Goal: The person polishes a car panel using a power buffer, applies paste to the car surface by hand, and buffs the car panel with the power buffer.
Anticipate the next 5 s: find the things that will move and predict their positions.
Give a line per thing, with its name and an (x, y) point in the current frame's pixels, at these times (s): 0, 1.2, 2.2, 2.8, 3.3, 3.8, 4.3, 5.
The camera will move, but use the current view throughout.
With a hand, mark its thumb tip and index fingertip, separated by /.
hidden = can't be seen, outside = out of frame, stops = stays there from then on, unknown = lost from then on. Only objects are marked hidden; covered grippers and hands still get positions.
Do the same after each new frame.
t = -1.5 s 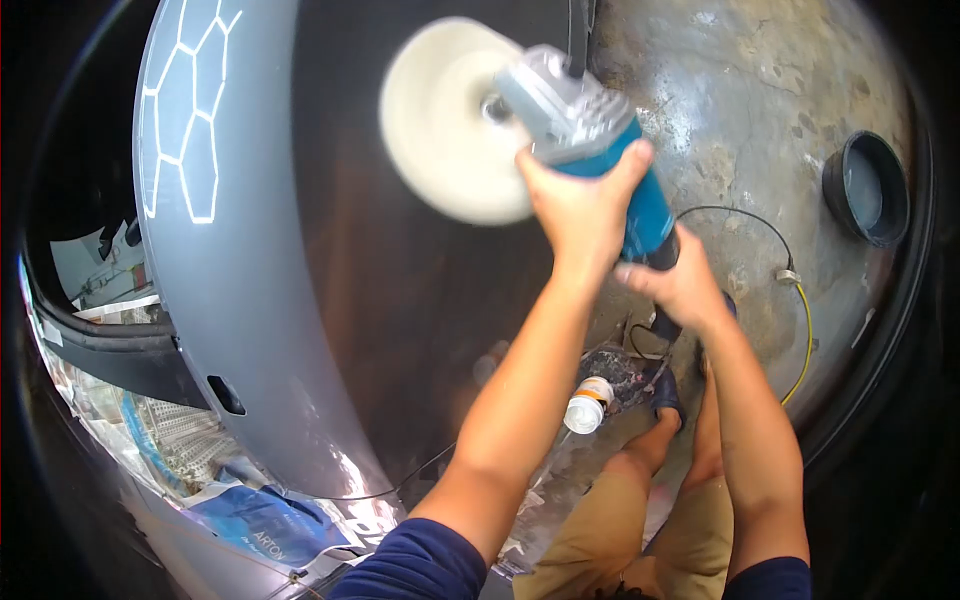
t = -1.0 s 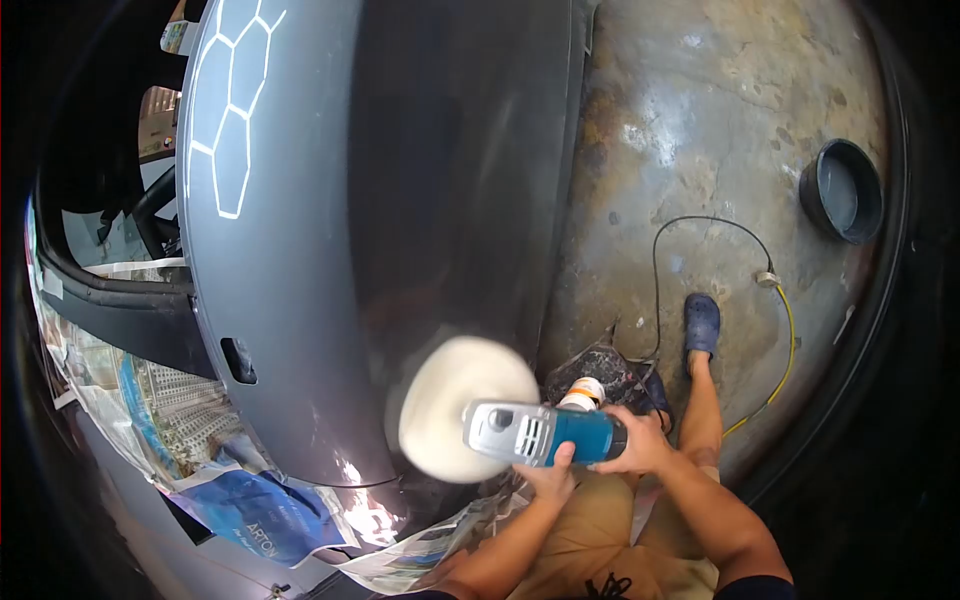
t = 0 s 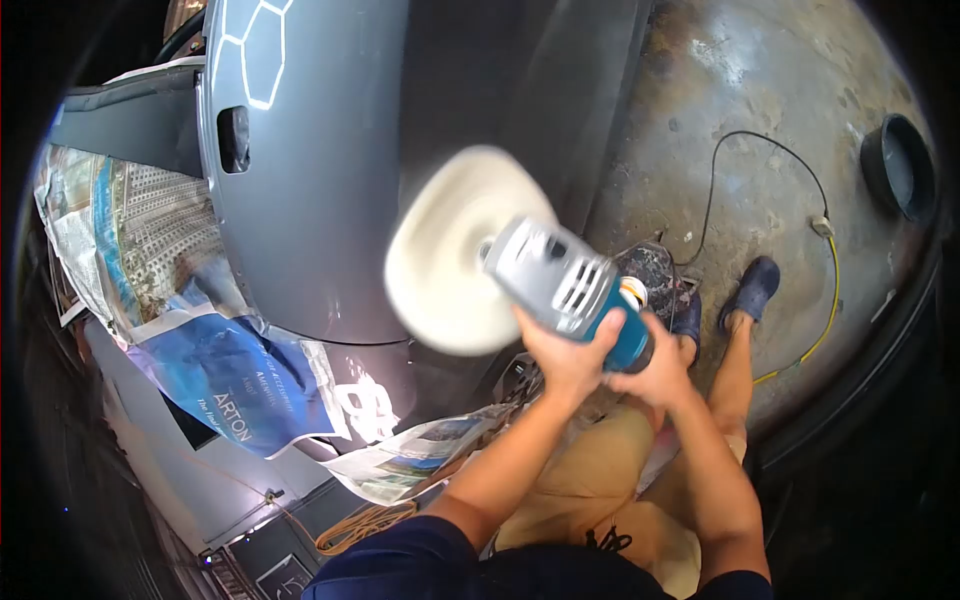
teal power buffer with white pad: (547, 282) (461, 419) (470, 351) (537, 362) (509, 398) (581, 335) (547, 356) (570, 331)
left hand: (619, 313)/(540, 271) (519, 459)/(474, 403) (536, 413)/(497, 325) (591, 389)/(531, 365) (581, 409)/(512, 393) (623, 352)/(571, 342) (598, 380)/(546, 358) (611, 357)/(561, 334)
right hand: (604, 380)/(626, 318) (533, 477)/(554, 413) (560, 429)/(600, 356) (566, 451)/(581, 410) (576, 468)/(580, 418) (599, 428)/(603, 409) (573, 440)/(583, 406) (575, 420)/(583, 400)

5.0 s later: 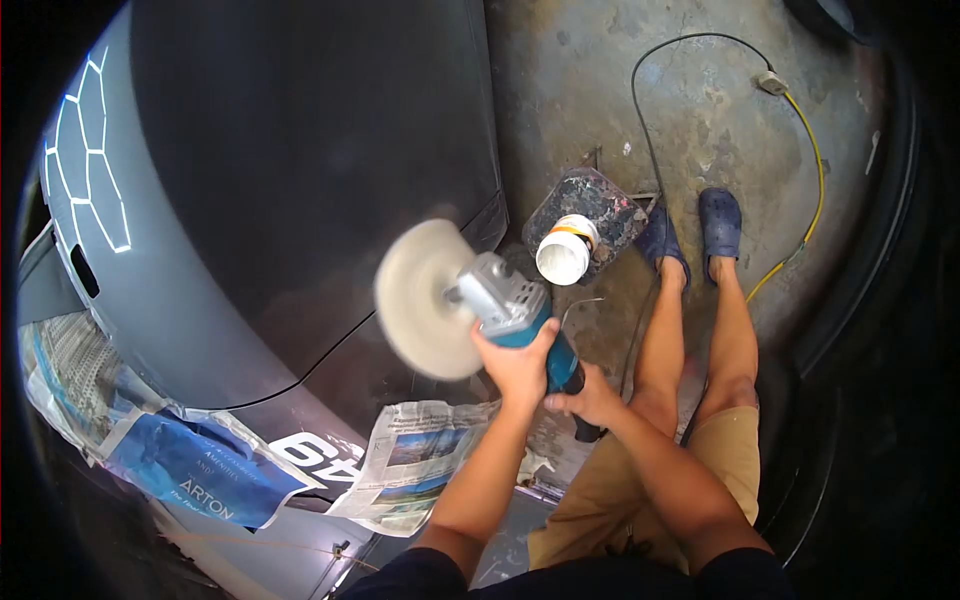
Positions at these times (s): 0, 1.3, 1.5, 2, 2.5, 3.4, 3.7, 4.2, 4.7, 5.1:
teal power buffer with white pad: (499, 304) (464, 196) (485, 297) (422, 11) (447, 312) (437, 333) outside (392, 189) hidden hidden
left hand: (553, 320)/(489, 312) (528, 212)/(450, 203) (541, 320)/(472, 305) (490, 6)/(427, 43) (508, 336)/(437, 308) (493, 362)/(442, 324) outside (450, 187)/(388, 182) unknown
right hand: (544, 405)/(551, 376) (520, 328)/(531, 283) (533, 403)/(545, 355) (482, 160)/(520, 158) (532, 416)/(551, 352) (539, 415)/(562, 336) (483, 87)/(519, 40) (533, 302)/(538, 199) outside unknown

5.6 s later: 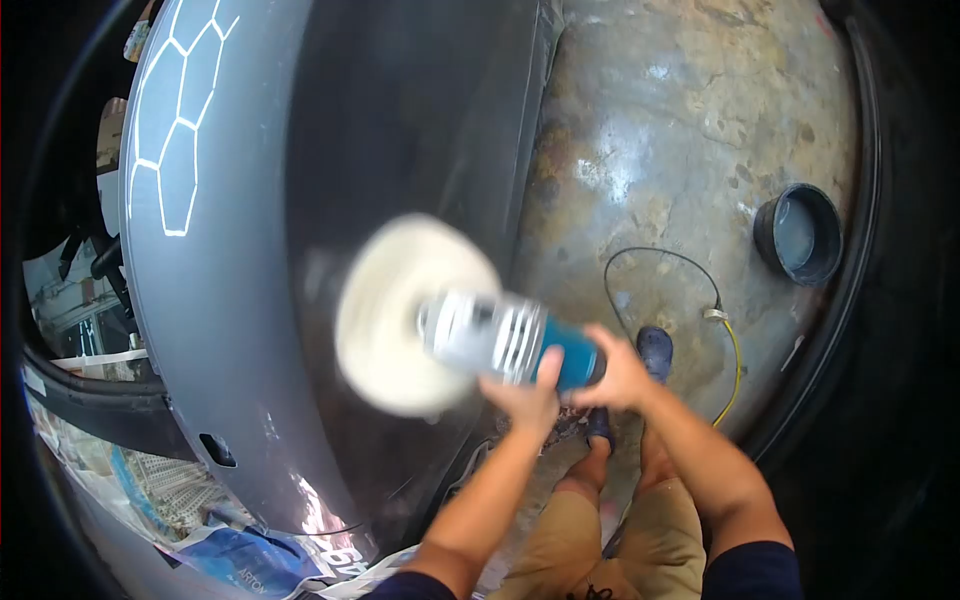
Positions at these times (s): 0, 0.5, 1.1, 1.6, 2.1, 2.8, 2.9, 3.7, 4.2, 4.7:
teal power buffer with white pad: (483, 336) (542, 108) (514, 498) (524, 578) (528, 574) (532, 570) (528, 569) (534, 556) (546, 544) (545, 543)
left hand: (556, 354)/(500, 325) (603, 118)/(525, 120) (543, 556)/(515, 498) outside/(548, 584) (553, 599)/(545, 569) (556, 597)/(545, 568) (554, 594)/(546, 568) (559, 581)/(557, 556) (564, 571)/(561, 542) (567, 569)/(558, 539)
right hand: (569, 399)/(576, 337) (565, 233)/(577, 238) (545, 564)/(553, 509) (551, 466)/(538, 454) (537, 465)/(522, 436) (524, 427)/(520, 400) (497, 409)/(494, 380) (470, 411)/(471, 381) (478, 353)/(487, 337) (485, 370)/(472, 382)

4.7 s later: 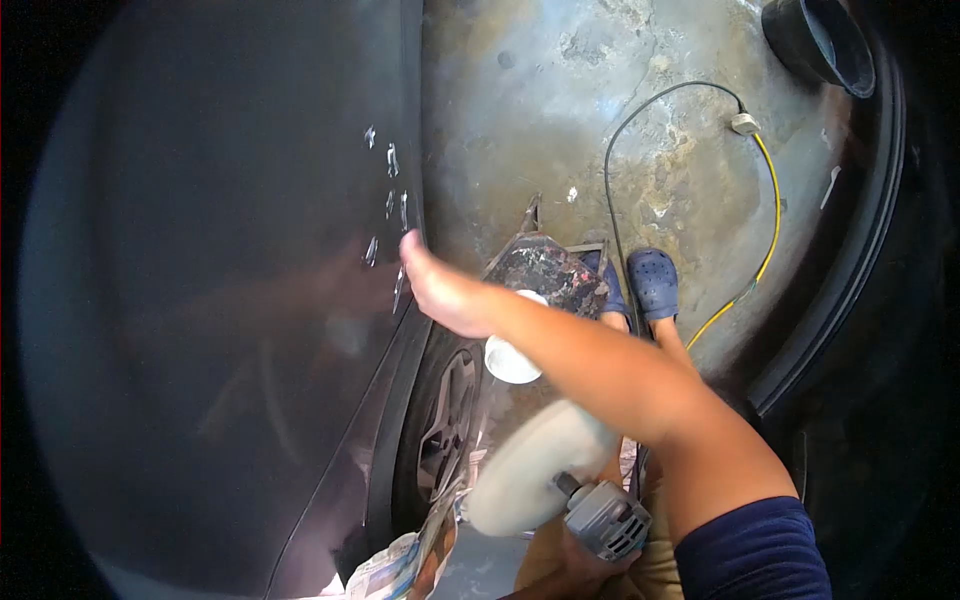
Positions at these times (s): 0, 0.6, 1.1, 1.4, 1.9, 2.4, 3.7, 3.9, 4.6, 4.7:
teal power buffer with white pad: (594, 513) (594, 521) (598, 530) (588, 506) (599, 504) (588, 434) (492, 293) (483, 338) (488, 328) (495, 315)
paint-splattered low stool: (540, 273) (540, 273) (540, 273) (529, 287) (655, 216) (732, 188) stops
white tub of polishing paste: (513, 351) (513, 351) (513, 351) (513, 351) (670, 268) (789, 208) stops
left hand: (641, 550)/(612, 499) (630, 566)/(593, 508) (630, 567)/(606, 515) (631, 550)/(582, 508) (637, 544)/(589, 496) (655, 460)/(570, 420) (544, 301)/(503, 298) (551, 333)/(505, 335) (551, 334)/(519, 325) (550, 318)/(518, 313)
right hand: (408, 229)/(402, 265) (567, 358)/(541, 418) (591, 406)/(593, 412) (540, 262)/(558, 250) (720, 220)/(711, 224) (667, 423)/(662, 395) (562, 387)/(558, 377) (552, 405)/(546, 396) (569, 396)/(560, 372) (571, 386)/(561, 357)

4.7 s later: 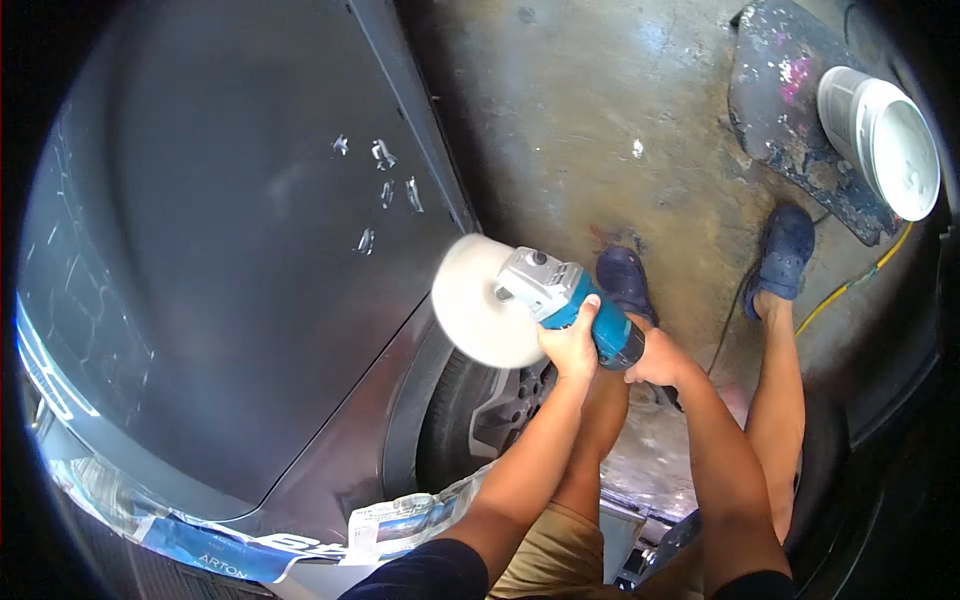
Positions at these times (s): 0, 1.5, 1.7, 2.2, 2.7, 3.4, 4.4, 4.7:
teal power buffer with white pad: (537, 291) (531, 256) (487, 189) (515, 295) (473, 164) (455, 150) (478, 308) (387, 154)
left hand: (591, 297)/(560, 289) (582, 263)/(526, 262) (549, 209)/(484, 206) (576, 301)/(520, 292) (536, 162)/(477, 169) (525, 149)/(466, 153) (543, 323)/(479, 307) (442, 151)/(392, 157)
right hand: (625, 375)/(621, 339) (593, 374)/(594, 356) (557, 324)/(559, 316) (599, 375)/(599, 353) (577, 296)/(583, 290) (577, 278)/(584, 269) (590, 376)/(595, 358) (554, 290)/(572, 268)

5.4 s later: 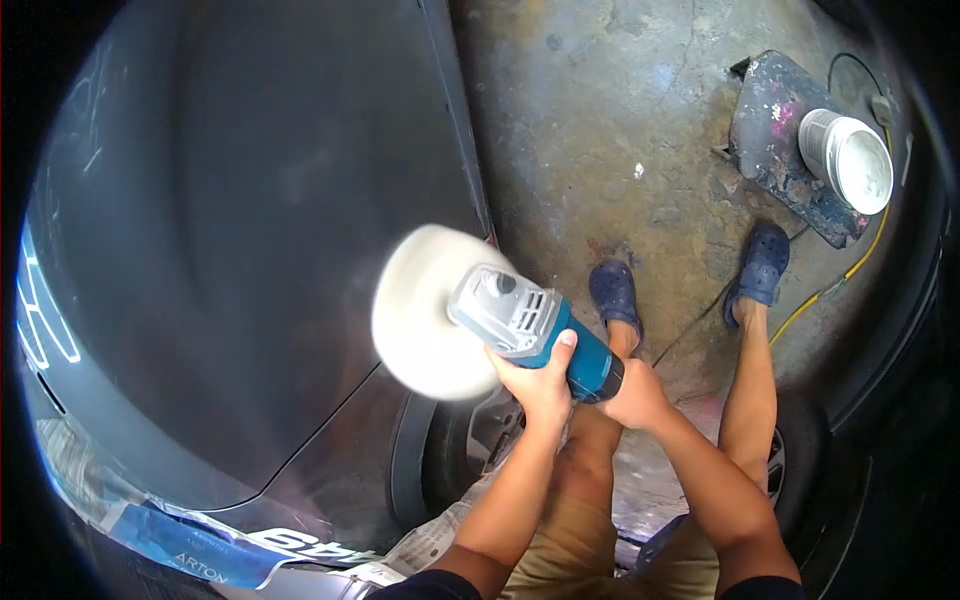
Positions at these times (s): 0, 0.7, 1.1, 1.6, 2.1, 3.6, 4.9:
teal power buffer with white pad: (502, 315) (436, 312) (427, 309) (386, 317) (486, 128) (507, 94) (544, 293)
left hand: (566, 330)/(508, 311) (511, 330)/(431, 308) (511, 323)/(442, 290) (477, 340)/(415, 301) (552, 133)/(492, 136) (565, 94)/(505, 111) (589, 294)/(545, 292)
right hand: (592, 393)/(601, 377) (567, 405)/(553, 335) (569, 375)/(555, 299) (521, 405)/(529, 316) (541, 284)/(567, 241) (561, 235)/(576, 225) (601, 391)/(611, 370)

